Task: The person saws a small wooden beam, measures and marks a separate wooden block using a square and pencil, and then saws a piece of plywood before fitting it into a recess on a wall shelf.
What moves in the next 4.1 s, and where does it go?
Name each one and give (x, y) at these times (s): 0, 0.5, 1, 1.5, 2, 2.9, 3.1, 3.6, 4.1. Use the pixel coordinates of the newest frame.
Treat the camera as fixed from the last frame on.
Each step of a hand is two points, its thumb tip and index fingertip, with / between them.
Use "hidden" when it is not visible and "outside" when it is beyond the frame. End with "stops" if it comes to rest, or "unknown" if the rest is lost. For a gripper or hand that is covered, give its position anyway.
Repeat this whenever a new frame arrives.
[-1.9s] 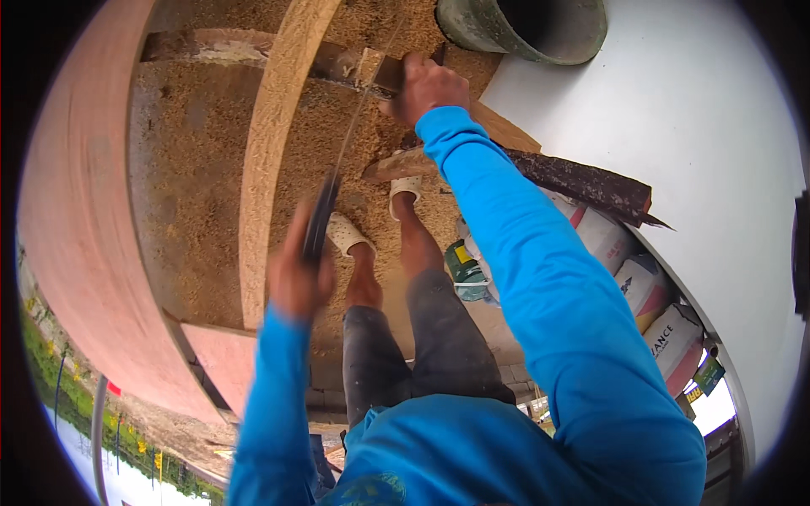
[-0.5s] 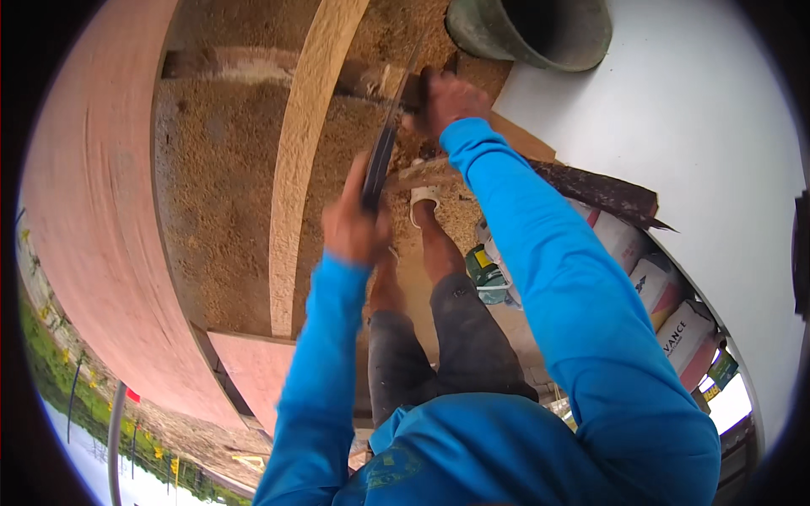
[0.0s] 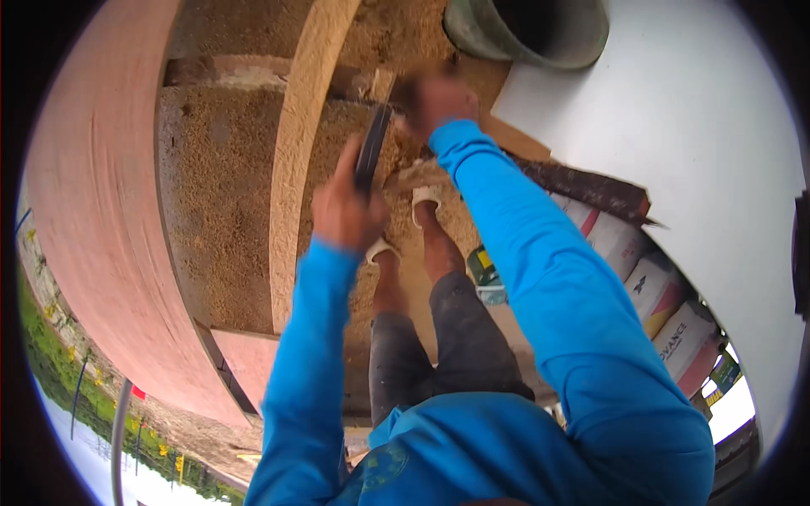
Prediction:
hand saw with black handle: (383, 111) (397, 85) (392, 81) (386, 88) (384, 101) (296, 286) (317, 362) (284, 412) (407, 433)
short wooden beam piece: (385, 86) (392, 81) (389, 83) (383, 80) (389, 78) (423, 76) (447, 20) (343, 214) (386, 226)
left hand: (371, 177)/(357, 129) (386, 166)/(372, 118) (380, 157)/(369, 113) (375, 165)/(361, 120) (378, 170)/(361, 130) (318, 381)/(296, 358) (328, 389)/(300, 367) (334, 422)/(305, 414) (441, 439)/(422, 436)
right hand: (404, 114)/(423, 84) (411, 121)/(431, 86) (402, 114)/(426, 82) (399, 111)/(421, 81) (406, 107)/(424, 80) (413, 96)/(435, 53) (362, 63)/(376, 20) (340, 237)/(329, 212) (410, 245)/(403, 219)

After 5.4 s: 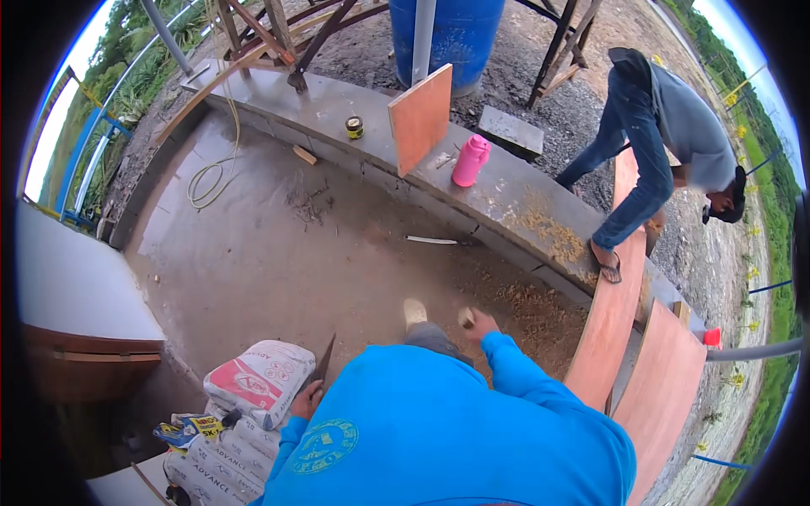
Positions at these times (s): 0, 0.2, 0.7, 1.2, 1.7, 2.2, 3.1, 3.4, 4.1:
hand saw with black handle: (323, 364) (311, 279) (271, 235) (274, 366) (280, 356) (218, 337) (164, 386) (136, 410) (146, 481)
short wooden beam piece: (467, 318) (364, 261) (279, 278) (277, 346) (268, 355) (211, 348) (174, 386) (141, 403) (142, 470)
small square plywood panel: (420, 119) (420, 119) (420, 119) (433, 126) (437, 145) (274, 197) (147, 307) (146, 352) (122, 415)
left hand: (318, 391)/(318, 382) (333, 328)/(319, 308) (294, 302)/(280, 289) (289, 371)/(277, 370) (290, 376)/(286, 381) (231, 356)/(227, 357) (188, 369)/(199, 385) (152, 389)/(163, 402) (149, 458)/(158, 471)
right hand: (463, 323)/(468, 309) (361, 281)/(364, 263) (301, 259)/(293, 218) (431, 113)/(449, 123) (467, 134)/(471, 137) (325, 171)/(328, 173) (156, 295)/(158, 294) (153, 332)/(152, 332) (128, 401)/(129, 401)

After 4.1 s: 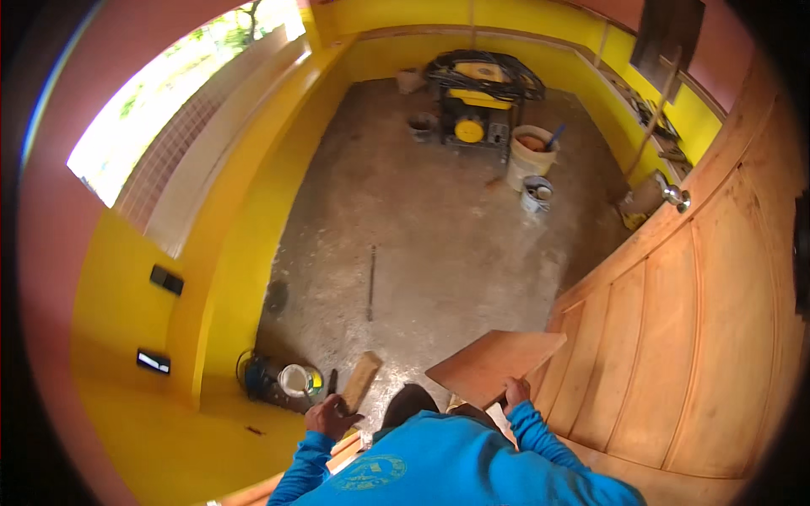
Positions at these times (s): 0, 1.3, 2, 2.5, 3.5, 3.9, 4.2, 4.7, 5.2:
hand saw with black handle: (333, 382) (433, 64) (463, 80) (466, 75) (466, 75) (466, 75) (466, 75) hidden hidden
short wooden beam piece: (358, 383) (456, 65) (474, 93) (460, 78) (460, 78) hidden hidden hidden hidden
small square plywood panel: (495, 364) (504, 224) (470, 157) (487, 61) (380, 64) (354, 28) outside (337, 2) (334, 5)
left hand: (364, 415)/(342, 403) (446, 79)/(445, 73) (470, 105)/(473, 96) (447, 99)/(457, 93) (365, 69)/(369, 75) (336, 26)/(343, 26) outside stops
right hand: (502, 384)/(503, 382) (512, 246)/(512, 248) (476, 186)/(478, 197) (500, 83)/(512, 88) (422, 33)/(426, 31) (405, 60)/(409, 61) (394, 43)/(398, 43) (388, 38)/(389, 37) (382, 35)/(383, 36)

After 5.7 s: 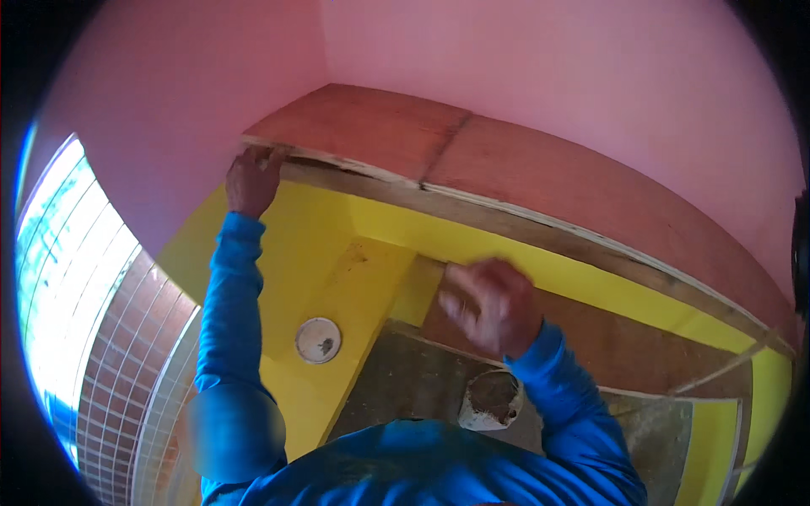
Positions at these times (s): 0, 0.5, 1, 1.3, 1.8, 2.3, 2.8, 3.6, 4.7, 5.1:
small square plywood panel: (361, 129) (366, 130) (371, 129) (377, 137) (366, 126) (377, 125) (379, 114) (370, 136) stops
left hand: (286, 146)/(265, 148) (270, 130)/(254, 129) (278, 128)/(262, 119) (279, 134)/(266, 125) (289, 293)/(289, 282) (295, 168)/(299, 138) (303, 111)/(303, 93) (288, 156)/(297, 130) (324, 174)/(320, 141) (315, 157)/(316, 125)
right hand: (454, 298)/(459, 271) (427, 189)/(426, 160) (425, 184)/(424, 163) (433, 199)/(432, 181) (479, 361)/(487, 350) (497, 423)/(504, 411) (428, 158)/(443, 141) (421, 177)/(423, 148) (466, 195)/(451, 164) (470, 189)/(460, 151)

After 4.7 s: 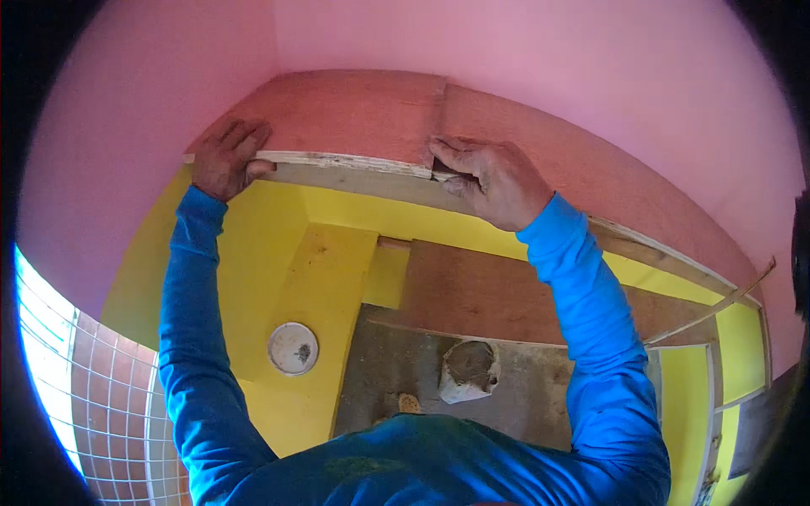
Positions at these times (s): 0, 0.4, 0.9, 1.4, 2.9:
left hand: (275, 163)/(267, 123) (261, 143)/(261, 104) (255, 148)/(252, 113) (369, 387)/(353, 349) (393, 462)/(390, 458)
right hand: (454, 176)/(436, 140) (461, 169)/(447, 126) (441, 164)/(425, 130) (412, 196)/(399, 158) outside

